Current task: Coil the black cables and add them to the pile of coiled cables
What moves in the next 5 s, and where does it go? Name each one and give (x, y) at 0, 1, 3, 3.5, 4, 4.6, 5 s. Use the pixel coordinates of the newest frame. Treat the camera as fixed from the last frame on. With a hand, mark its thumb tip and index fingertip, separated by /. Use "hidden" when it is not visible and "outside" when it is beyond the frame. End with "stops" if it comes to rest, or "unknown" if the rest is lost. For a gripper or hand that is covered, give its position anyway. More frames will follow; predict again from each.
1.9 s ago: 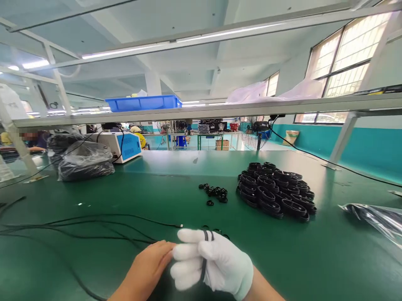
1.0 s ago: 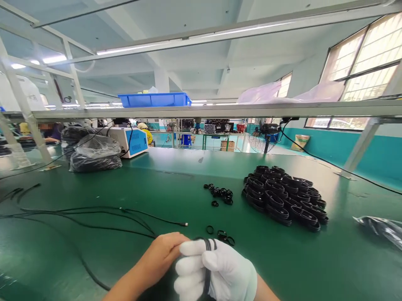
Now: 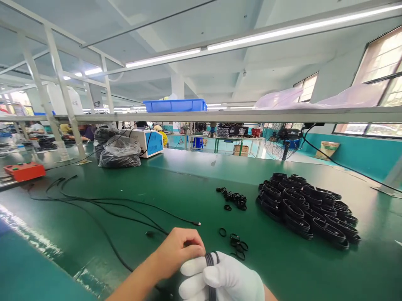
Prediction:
black cable: (210, 263) (208, 284) (226, 276) (207, 270) (209, 253) (209, 254) (204, 261)
left hand: (201, 247)/(201, 255) (200, 257)/(199, 254) (215, 269)/(227, 263) (202, 249)/(216, 256) (204, 246)/(214, 253) (204, 252)/(205, 249) (194, 253)/(207, 254)
right hand: (210, 279)/(199, 274) (197, 266)/(187, 276) unknown

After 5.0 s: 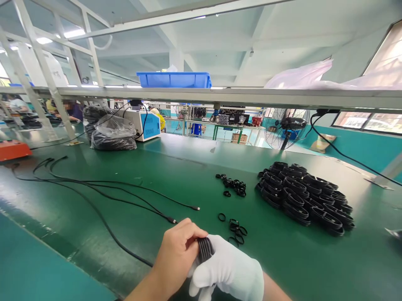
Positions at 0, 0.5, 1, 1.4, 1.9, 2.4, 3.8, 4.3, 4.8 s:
black cable: (205, 249) (212, 238) (214, 241) (209, 244) (217, 255) (230, 241) hidden (216, 250) (227, 236)
small black band: (222, 217) (222, 217) (222, 217) (222, 217) (222, 217) (222, 217) (215, 260) (215, 249) (214, 239)
left hand: (193, 240)/(208, 242) (200, 252)/(205, 246) (210, 265)/(213, 256) (197, 238)/(207, 228) (201, 245)/(211, 248) (209, 218)/(217, 221) (209, 268)/(209, 263) (221, 283)/(225, 244) (208, 236)/(213, 244)
right hand: (192, 287)/(191, 276) (200, 244)/(200, 242) (202, 247)/(203, 248) (196, 275)/(189, 262) (207, 292)/(204, 280) (218, 260)/(216, 246) unknown

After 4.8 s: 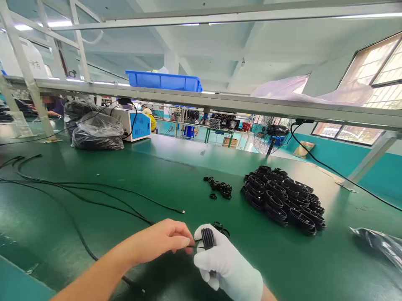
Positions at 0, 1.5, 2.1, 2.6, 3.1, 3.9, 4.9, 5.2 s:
black cable: (209, 240) (200, 250) (196, 251) (198, 243) (198, 240) (195, 248) (204, 248) (196, 250)
left hand: (190, 241)/(194, 248) (198, 234)/(206, 226) (207, 231)/(194, 232) (202, 218)/(193, 226) (198, 247)/(193, 250) (183, 240)/(196, 238) (187, 231)/(193, 228) (189, 240)/(197, 226)
right hand: (198, 266)/(193, 241) (210, 231)/(182, 253) (196, 247)/(187, 240) (197, 251)/(189, 238) (190, 262)/(188, 244) (189, 279)/(182, 246) (210, 246)/(184, 243) (200, 252)/(183, 253)

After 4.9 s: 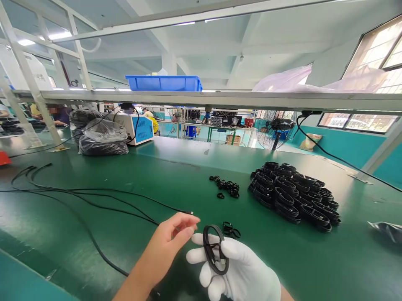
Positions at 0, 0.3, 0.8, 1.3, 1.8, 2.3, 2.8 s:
black cable: (215, 250) (207, 252) (205, 237) (196, 250) (198, 258) (196, 259) (202, 251)
left hand: (196, 233)/(202, 229) (199, 243)/(206, 228) (195, 224)/(202, 218) (194, 234)/(203, 233) (195, 242)/(208, 246) (192, 238)/(202, 238) (183, 223)/(186, 214)
right hand: (222, 248)/(195, 246) (211, 254)/(194, 256) (204, 253)/(196, 239) (206, 243)/(204, 246) (203, 283)/(212, 265) (211, 242)/(208, 246) (212, 267)/(202, 239)

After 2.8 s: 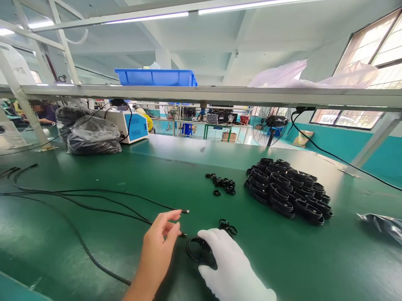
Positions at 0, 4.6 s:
black cable: (91, 196) (179, 288)
left hand: (178, 223)/(182, 213) (195, 253)/(195, 264)
right hand: (209, 266)/(198, 238) (191, 275)/outside

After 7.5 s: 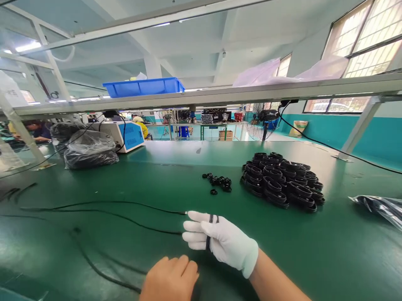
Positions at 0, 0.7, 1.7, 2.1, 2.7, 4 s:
black cable: (209, 238) (207, 238) (204, 237) (197, 264) (197, 275) hidden
right hand: (205, 227)/(200, 223) (209, 224)/(204, 222) (203, 223)/(195, 216) (185, 256)/(179, 255) (188, 270)/(174, 285) unknown

